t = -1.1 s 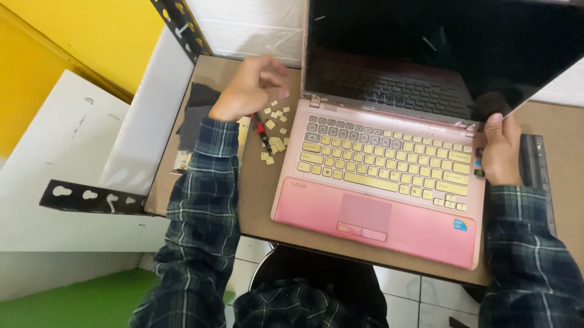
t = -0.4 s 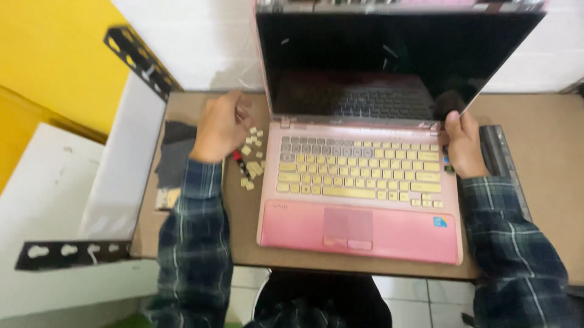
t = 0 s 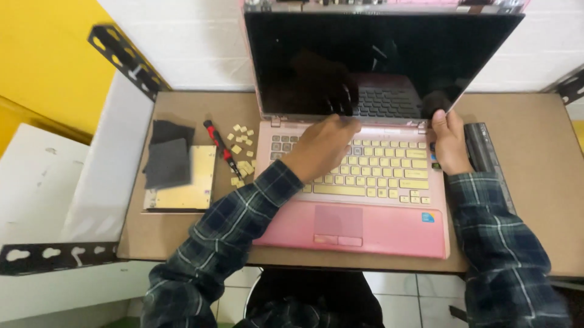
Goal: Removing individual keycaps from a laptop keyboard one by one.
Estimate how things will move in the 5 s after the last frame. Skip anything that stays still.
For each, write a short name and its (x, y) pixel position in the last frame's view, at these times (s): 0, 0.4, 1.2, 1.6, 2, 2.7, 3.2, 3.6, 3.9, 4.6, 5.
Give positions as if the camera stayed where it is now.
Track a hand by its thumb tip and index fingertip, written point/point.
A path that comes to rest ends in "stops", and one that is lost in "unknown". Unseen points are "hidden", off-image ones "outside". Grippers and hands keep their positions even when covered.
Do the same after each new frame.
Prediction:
small pale yellow keycap: (357, 142) (357, 142) hidden hidden hidden hidden (231, 139) stops
left hand: (343, 149)/(357, 133) (347, 149)/(360, 132) (352, 150)/(359, 139) (350, 149)/(354, 135) (349, 152)/(350, 131) (229, 130)/(239, 133) (223, 125)/(236, 129) (249, 117)/(252, 119) (360, 150)/(367, 138) (356, 149)/(358, 121) (361, 151)/(366, 130)

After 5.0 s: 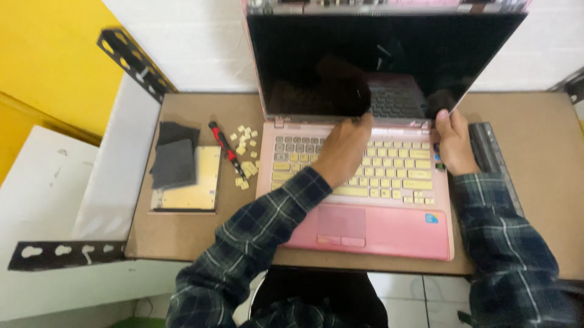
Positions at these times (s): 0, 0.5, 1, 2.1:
left hand: (363, 148)/(369, 126) (359, 148)/(365, 143) (295, 123)/(296, 123) (255, 128)/(257, 126)
right hand: (440, 114)/(430, 104) (438, 116)/(424, 105) (430, 123)/(430, 115) (360, 144)/(358, 137)

